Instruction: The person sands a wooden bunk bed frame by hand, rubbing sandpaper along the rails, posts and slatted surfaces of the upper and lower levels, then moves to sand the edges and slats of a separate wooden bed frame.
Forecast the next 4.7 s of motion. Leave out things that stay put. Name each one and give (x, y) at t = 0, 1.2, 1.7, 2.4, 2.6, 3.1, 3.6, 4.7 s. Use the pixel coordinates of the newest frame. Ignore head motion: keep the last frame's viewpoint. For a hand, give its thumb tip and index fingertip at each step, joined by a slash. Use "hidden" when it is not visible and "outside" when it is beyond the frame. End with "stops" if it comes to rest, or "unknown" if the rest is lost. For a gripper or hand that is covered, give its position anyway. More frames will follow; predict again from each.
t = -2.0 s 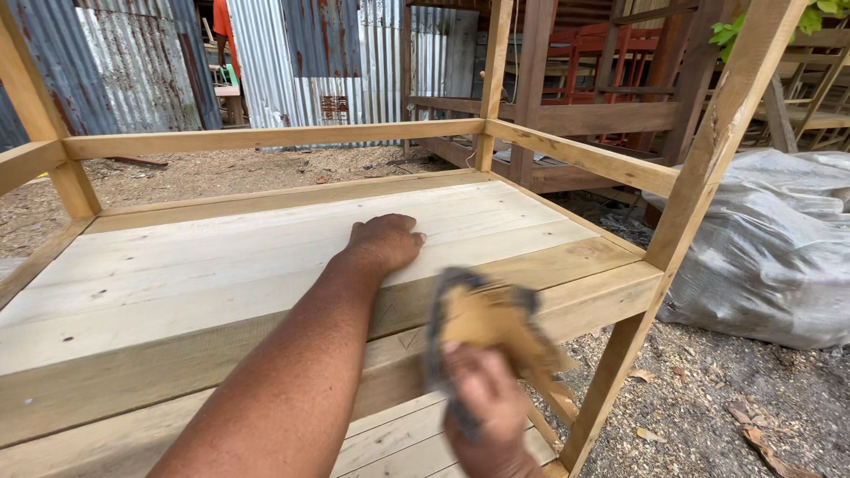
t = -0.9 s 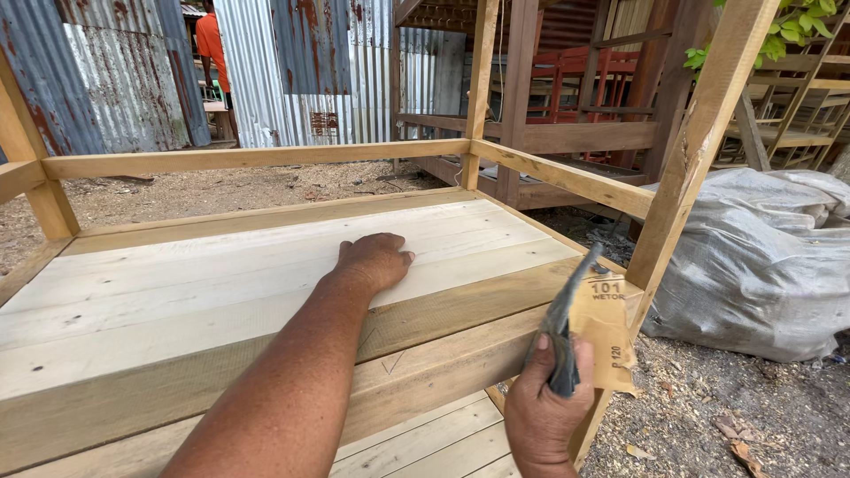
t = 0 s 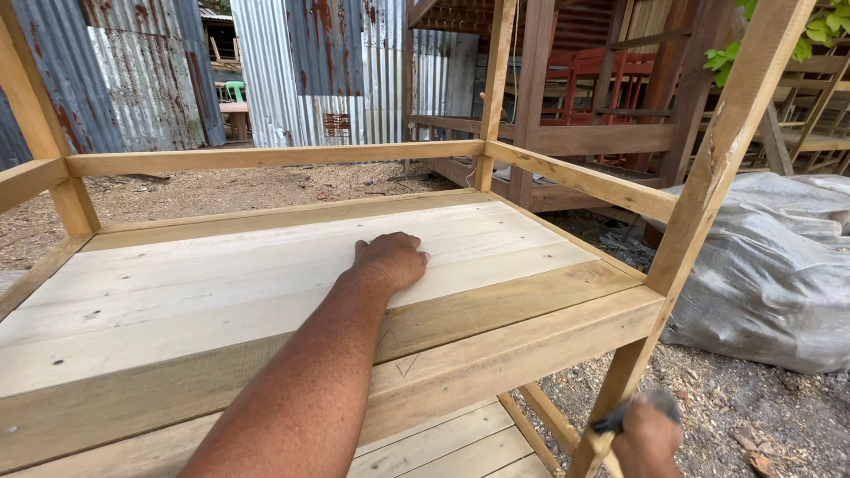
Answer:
folded tan and black sandpaper: (637, 410) (630, 370) (617, 366) (486, 266) (423, 247) (381, 217) (249, 222) (224, 231)
left hand: (426, 252)/(417, 243) (426, 253)/(419, 242) (422, 254)/(417, 244) (382, 214)/(378, 231) (375, 190)/(347, 187) (371, 203)/(347, 200) (210, 211)/(159, 177) (168, 207)/(139, 185)
right hand: (647, 386)/(661, 387) (612, 377)/(608, 329) (606, 381)/(603, 369) (442, 295)/(452, 275) (353, 285)/(365, 261) (328, 281)/(313, 244) (195, 258)/(204, 253) (203, 274)/(205, 275)

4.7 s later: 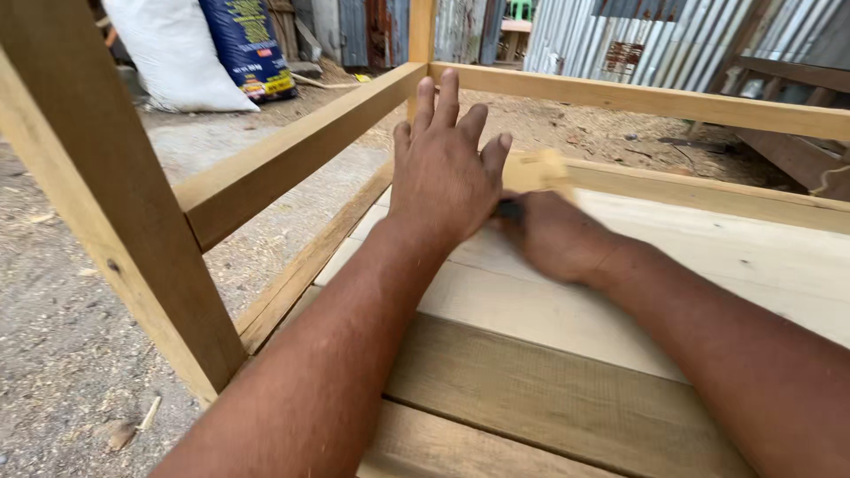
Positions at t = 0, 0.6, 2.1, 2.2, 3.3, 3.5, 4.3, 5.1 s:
folded tan and black sandpaper: (531, 179) (522, 260) hidden hidden outside outside outside outside
left hand: (501, 144)/(479, 111) (507, 263)/(464, 201) unknown
right hand: (498, 221)/(494, 219) (463, 317)/(456, 287) unknown

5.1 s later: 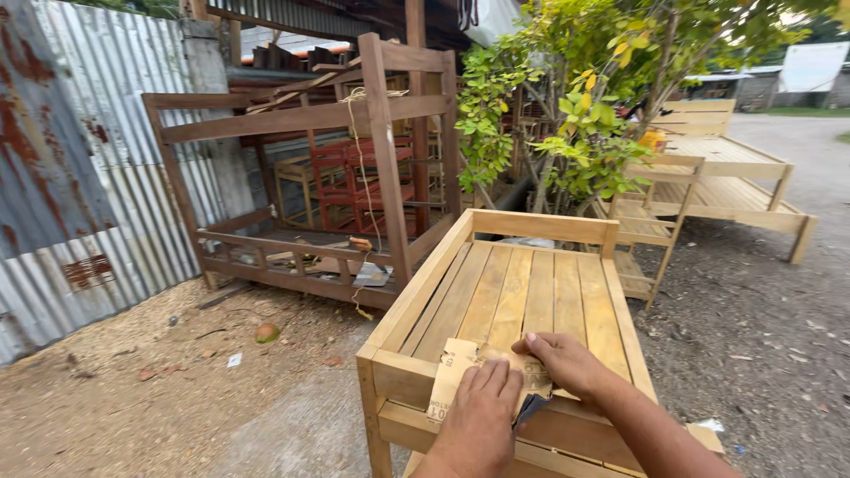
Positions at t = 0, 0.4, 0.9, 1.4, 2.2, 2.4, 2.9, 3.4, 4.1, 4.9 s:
folded tan and black sandpaper: (481, 374) (427, 361) (399, 357) (431, 358) (403, 360) (434, 364) (449, 365) (421, 358) (391, 351) (391, 355)
left hand: (512, 422)/(517, 373) (465, 396)/(468, 361) (439, 361)/(431, 343) (469, 365)/(461, 343) (443, 353)/(436, 345) (477, 372)/(467, 359) (497, 374)/(479, 357) (465, 363)/(450, 348) (431, 352)/(420, 350) (436, 351)/(424, 349)
right hand: (528, 339)/(516, 355) (578, 363)/(586, 383) (576, 360)/(583, 374) (581, 357)/(588, 366) (594, 362)/(600, 373) (594, 364)/(601, 374) (594, 364)/(600, 371) (591, 357)/(598, 372) (594, 354)/(607, 375) (594, 356)/(607, 376)

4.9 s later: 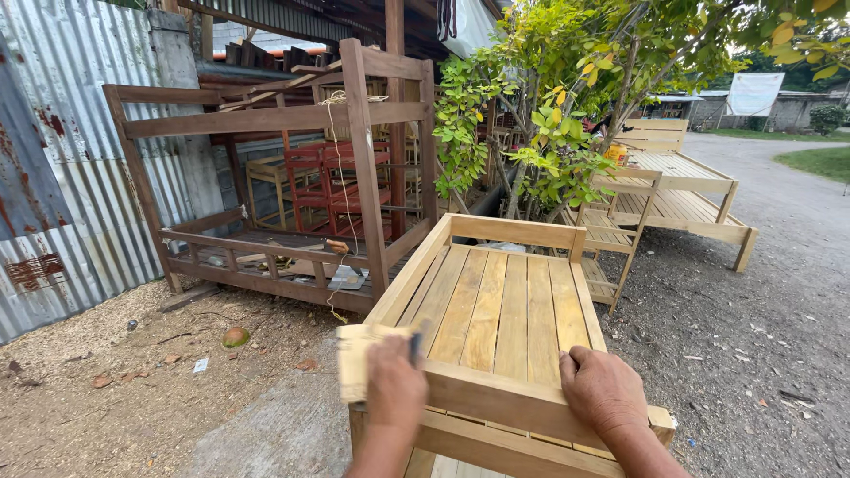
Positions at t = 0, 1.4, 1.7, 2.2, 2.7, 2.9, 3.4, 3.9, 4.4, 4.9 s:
folded tan and black sandpaper: (376, 355) (404, 353) (372, 347) (387, 352) (374, 347) (481, 366) (343, 340) (389, 340) (407, 354) (510, 380)
left hand: (419, 349)/(407, 348) (438, 373)/(436, 351) (408, 351)/(400, 345) (422, 343)/(399, 330) (404, 337)/(389, 326) (508, 381)/(500, 363) (371, 320)/(354, 306) (423, 349)/(416, 341) (437, 361)/(429, 359) (536, 401)/(529, 380)
right hand: (564, 353)/(576, 371) (559, 354)/(570, 371) (557, 352)/(567, 369) (551, 351)/(559, 365) (543, 348)/(549, 361) (542, 352)/(549, 364) (551, 357)/(559, 369) (558, 360)/(564, 371) (553, 387)/(559, 394) (591, 347)/(566, 365)

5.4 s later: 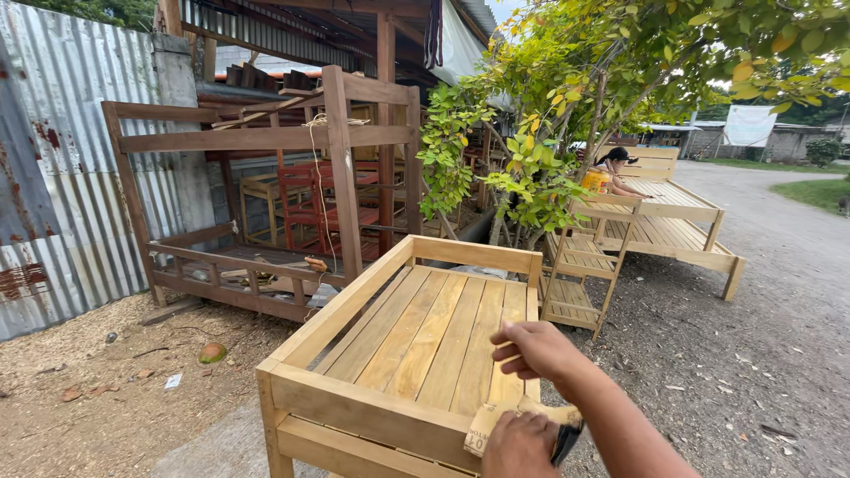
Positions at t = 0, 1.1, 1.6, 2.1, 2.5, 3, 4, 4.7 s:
folded tan and black sandpaper: (518, 424) (528, 425) (528, 415) (527, 415) (525, 413) (530, 417) (540, 433) (526, 424)
left hand: (552, 451)/(548, 437) (562, 450)/(561, 434) (553, 453)/(554, 439) (546, 468)/(549, 441) (544, 457)/(547, 438) (545, 460)/(551, 442) (558, 469)/(563, 450) (546, 465)/(551, 433)
right hand: (508, 324)/(495, 343) (543, 356)/(536, 374) (537, 347)/(530, 365) (547, 337)/(533, 362) (595, 334)/(548, 356) (620, 346)/(569, 372) (643, 335)/(594, 361) (602, 342)/(557, 373)

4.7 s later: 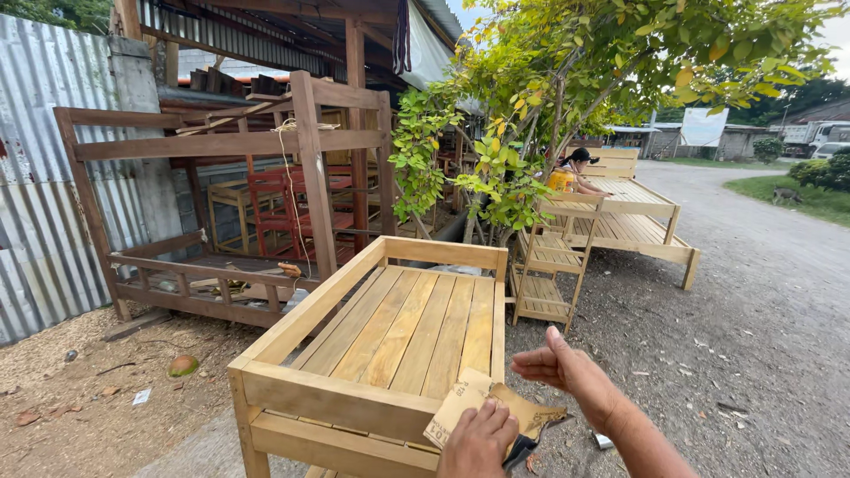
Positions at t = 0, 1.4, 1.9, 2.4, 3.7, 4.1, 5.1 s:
folded tan and black sandpaper: (490, 408) (483, 392) (475, 383) (483, 383) (363, 375) (307, 373) (237, 365)
left hand: (508, 443)/(513, 414) (501, 428)/(507, 407) (506, 400)/(490, 394) (503, 421)/(502, 424) (395, 400)/(389, 372) (340, 378)/(335, 362) (263, 368)/(228, 376)
right hand: (555, 328)/(517, 359) (544, 316)/(508, 347) (541, 315)/(504, 348) (532, 313)/(497, 345) (509, 321)/(482, 350) (437, 327)/(413, 351) (394, 381)/(426, 410)

